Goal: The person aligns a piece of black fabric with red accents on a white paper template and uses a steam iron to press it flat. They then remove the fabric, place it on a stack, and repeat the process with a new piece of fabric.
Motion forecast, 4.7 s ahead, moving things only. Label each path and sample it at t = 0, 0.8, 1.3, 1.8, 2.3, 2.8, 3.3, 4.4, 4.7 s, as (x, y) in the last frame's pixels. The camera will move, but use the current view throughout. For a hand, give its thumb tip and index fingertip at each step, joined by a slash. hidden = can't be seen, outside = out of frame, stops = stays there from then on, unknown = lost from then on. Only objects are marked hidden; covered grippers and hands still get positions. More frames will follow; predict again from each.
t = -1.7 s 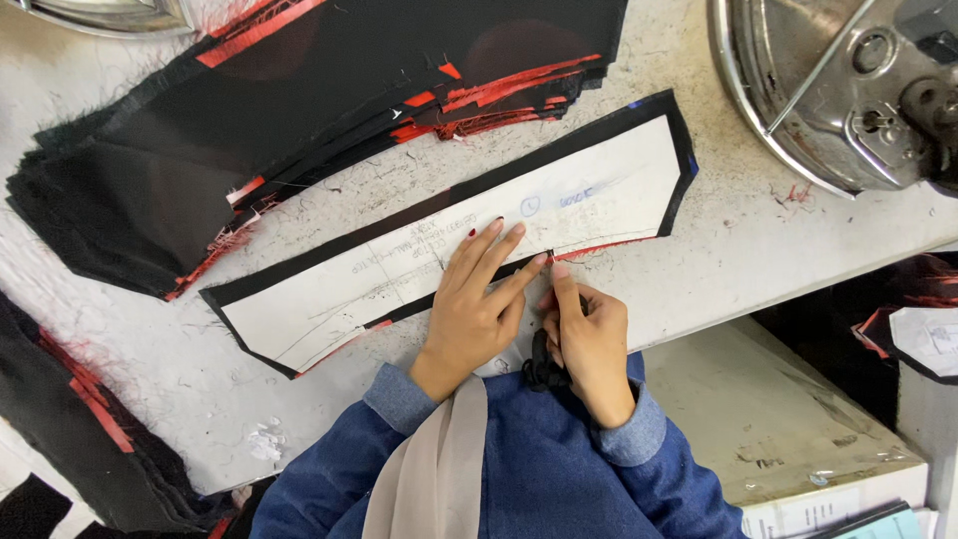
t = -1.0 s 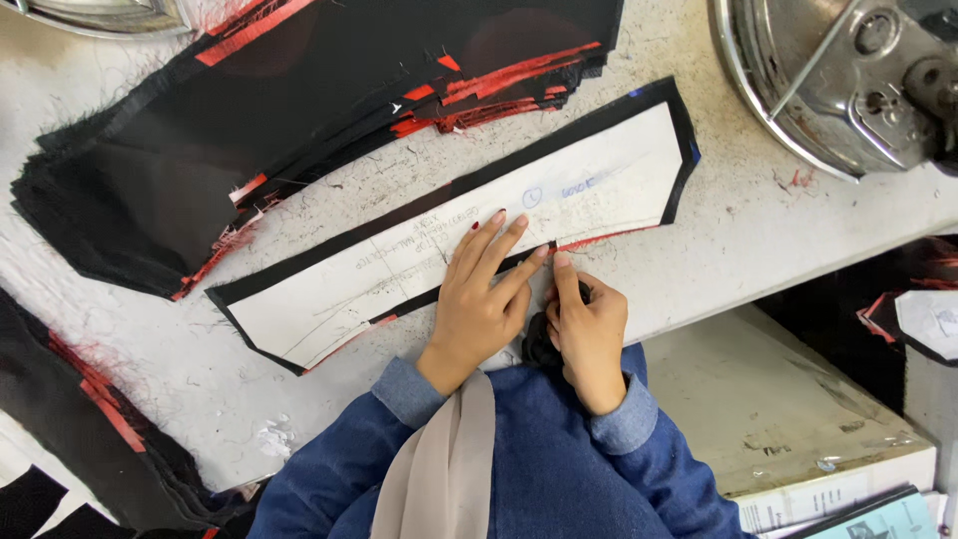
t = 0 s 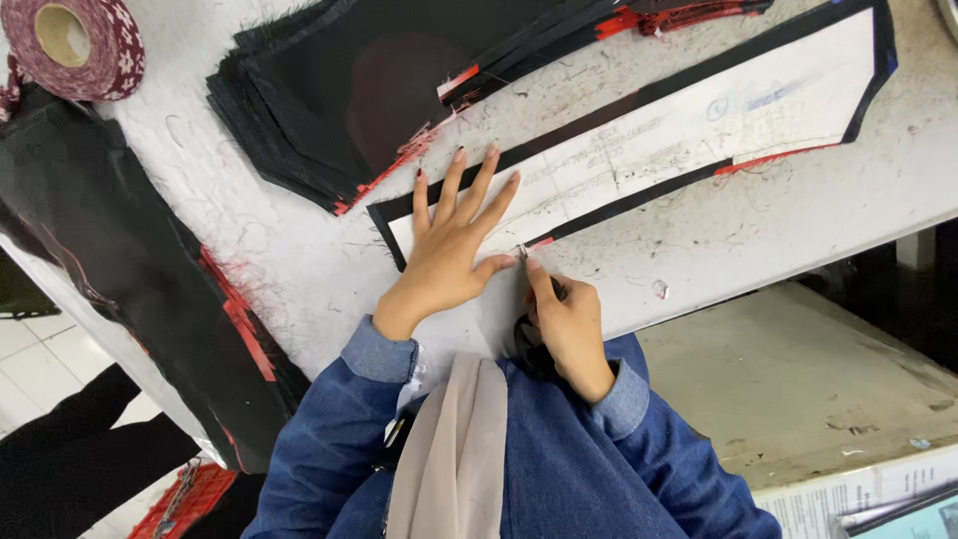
black-handled scissors: (536, 310) (536, 308) (499, 316) (465, 323) stops
steam iron: outside outside outside outside outside outside (884, 196) (845, 186) (776, 201)
black fabric piece with red accents: (633, 144) (633, 144) (633, 144) (603, 153) (586, 164) (579, 178) (574, 184) (581, 167) (581, 167)
left hand: (513, 262)/(521, 177) (505, 264)/(513, 178) (478, 241)/(510, 190) (606, 218)/(621, 193) (686, 185)/(661, 173) (687, 177)/(652, 177) (683, 174)/(655, 174) (610, 206)/(583, 187) (574, 205)/(565, 193)
right hand: (533, 260)/(526, 306) (528, 263)/(525, 310) (493, 338)/(505, 293) (733, 193)/(728, 169) (723, 171)/(728, 155) outside (861, 297)/(862, 226) (801, 268)/(794, 222) (696, 263)/(724, 217)

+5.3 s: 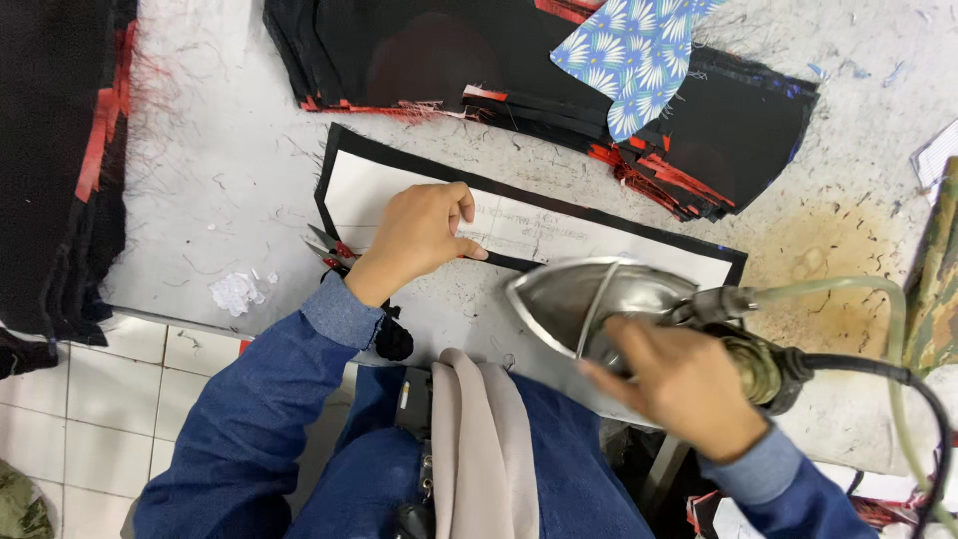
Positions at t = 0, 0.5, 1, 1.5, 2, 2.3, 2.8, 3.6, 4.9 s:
steam iron: (647, 326) (588, 305) (574, 312) (532, 271) (663, 293) (794, 331) (846, 323) stops
white paper template: (524, 229) (524, 229) (524, 229) (524, 229) (524, 229) (524, 229) (546, 234) (570, 369) (198, 459)
black fabric piece with red accents: (524, 225) (524, 225) (524, 225) (524, 225) (524, 225) (524, 225) (524, 225) (546, 228) (565, 74)
left hand: (482, 258)/(465, 227) (455, 266)/(431, 222) (436, 245)/(422, 219) (361, 242)/(336, 222) (460, 257)/(425, 217) (412, 248)/(386, 203) (369, 235)/(356, 205) (373, 221)/(356, 184) outside
right hand: (582, 358)/(611, 334) (511, 307)/(557, 301) (495, 352)/(520, 322) (433, 278)/(474, 264) (610, 291)/(653, 291) (828, 309)/(859, 317) (558, 235)/(584, 210) (613, 324)/(616, 294) unknown

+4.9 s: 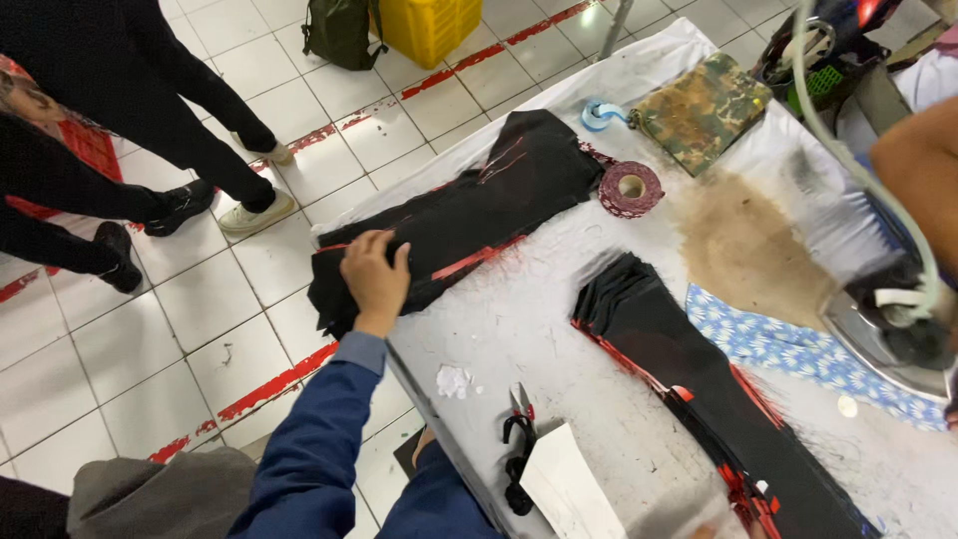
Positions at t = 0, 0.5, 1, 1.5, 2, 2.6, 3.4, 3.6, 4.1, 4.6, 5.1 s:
black fabric piece with red accents: (464, 217) (455, 216) (454, 215) (457, 210) (460, 216) (573, 404) outside outside outside outside outside
left hand: (405, 247)/(393, 237) (398, 255)/(385, 236) (390, 232)/(395, 216) (401, 226)/(397, 232) (390, 234)/(392, 235) (549, 403)/(589, 386) outside outside outside outside outside

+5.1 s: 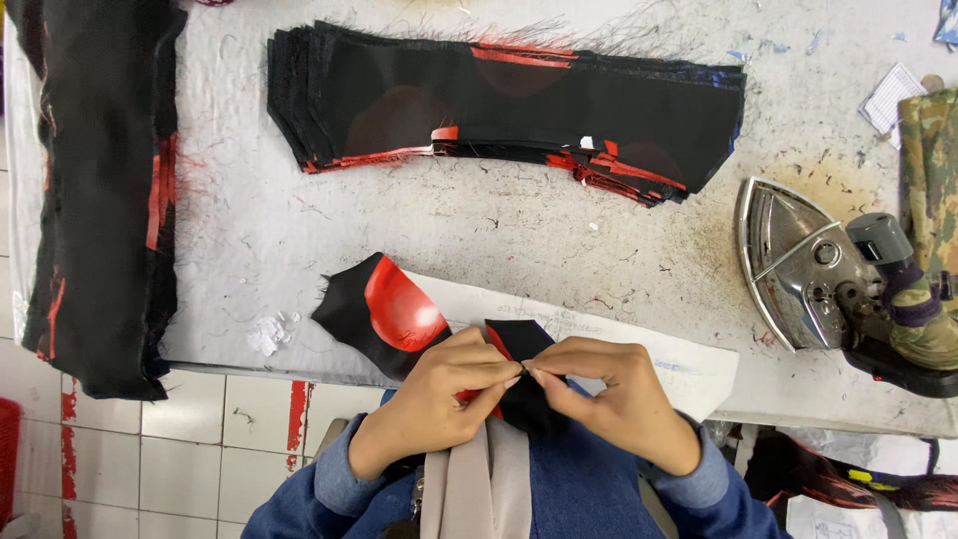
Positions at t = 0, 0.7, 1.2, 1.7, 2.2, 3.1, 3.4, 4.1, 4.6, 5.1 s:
black fabric piece with red accents: (482, 371) (482, 375) (482, 364) (446, 318) (421, 341) (512, 313) (535, 297) (518, 297) (516, 321) (534, 255)
left hand: (514, 375)/(527, 380) (513, 376)/(517, 393) (517, 366)/(528, 366) (488, 345)/(495, 279) (420, 374)/(422, 373) (415, 311)/(409, 300) (387, 279)/(381, 275) (422, 289)/(368, 224) (381, 340)/(347, 325) (344, 208)/(340, 199)
right hand: (535, 377)/(528, 372) (528, 400)/(521, 366) (564, 328)/(562, 328) (605, 314)/(619, 287) (466, 392)/(470, 308) (639, 270)/(648, 264) (708, 321)/(732, 323) (658, 304)/(715, 299) (667, 335)/(688, 331) (730, 270)/(730, 292)

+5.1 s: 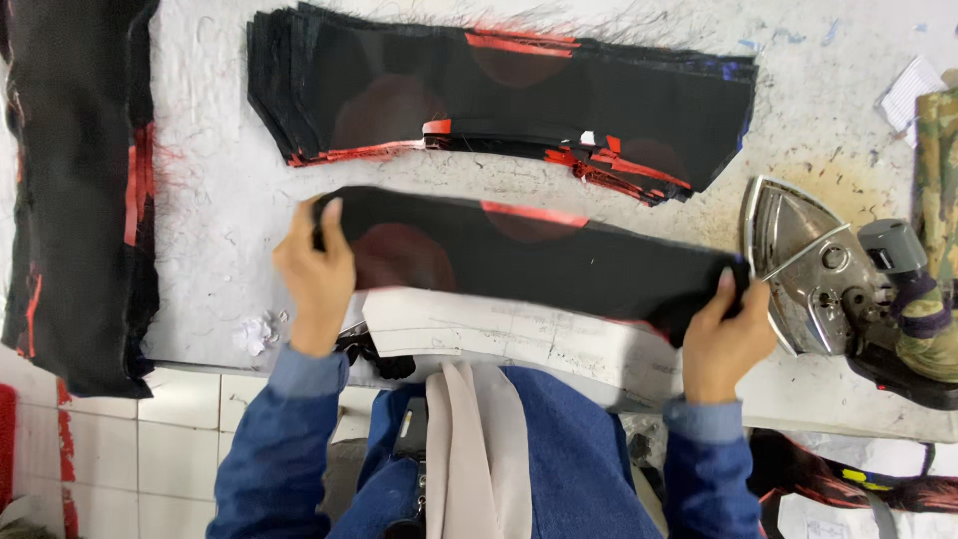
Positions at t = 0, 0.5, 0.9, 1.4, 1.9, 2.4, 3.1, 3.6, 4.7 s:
white paper template: (524, 332) (524, 332) (524, 332) (528, 332) (510, 351) (522, 242) stops
black fabric piece with red accents: (531, 258) (527, 246) (529, 246) (525, 238) stops
left hand: (331, 207)/(327, 197) (341, 224)/(349, 193) (329, 197)/(319, 193) (399, 308)/(348, 335) (350, 337)/(337, 332) (358, 226)/(337, 228) (352, 220)/(332, 220) (337, 235)/(324, 215) (411, 269)/(410, 245)
right hand: (735, 274)/(734, 297) (709, 241)/(719, 262) (717, 251)/(729, 258) (564, 339)/(585, 312) (673, 406)/(683, 388) (702, 256)/(716, 260) (696, 252)/(714, 252) (649, 297)/(657, 278) (640, 310)/(651, 281)

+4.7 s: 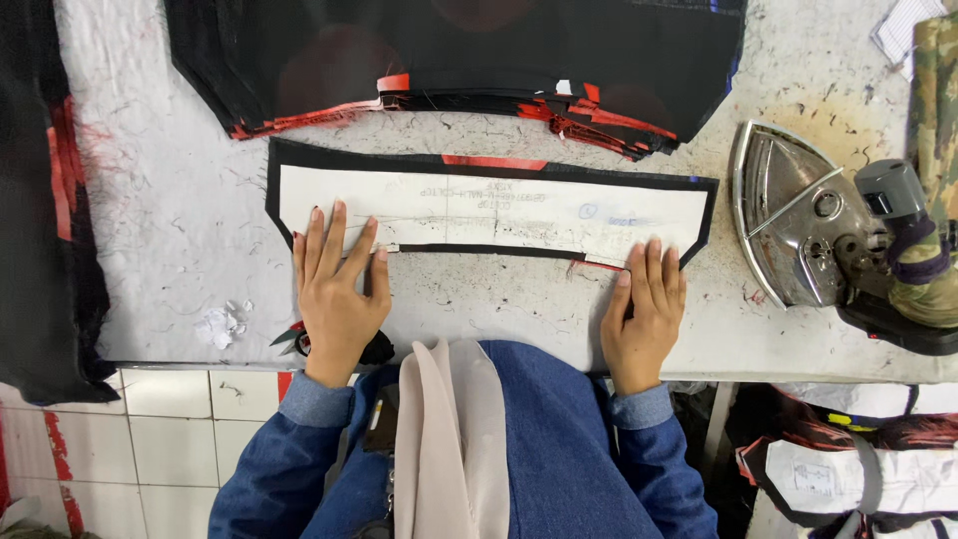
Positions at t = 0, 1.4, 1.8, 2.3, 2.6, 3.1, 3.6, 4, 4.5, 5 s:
black-handled scissors: (311, 338) (295, 347) (487, 347) (612, 326) (607, 294) (598, 281) (600, 283) (528, 308) (386, 274) (369, 269)
left hand: (379, 248)/(375, 222) (342, 362)/(316, 315) (506, 343)/(515, 340) (566, 266)/(585, 259) (581, 255)/(599, 252) (582, 251)/(601, 250) (580, 253)/(601, 253) (425, 203)/(443, 178) (401, 228)/(403, 165) (396, 224)/(399, 160)
right hand: (625, 274)/(635, 244) (624, 301)/(665, 272) (500, 286)/(470, 321) (610, 320)/(575, 340) (593, 287)/(559, 303) (589, 271)/(566, 297) (592, 267)/(568, 295) (535, 293)/(507, 319) (411, 264)/(391, 304) (409, 259)/(392, 294)

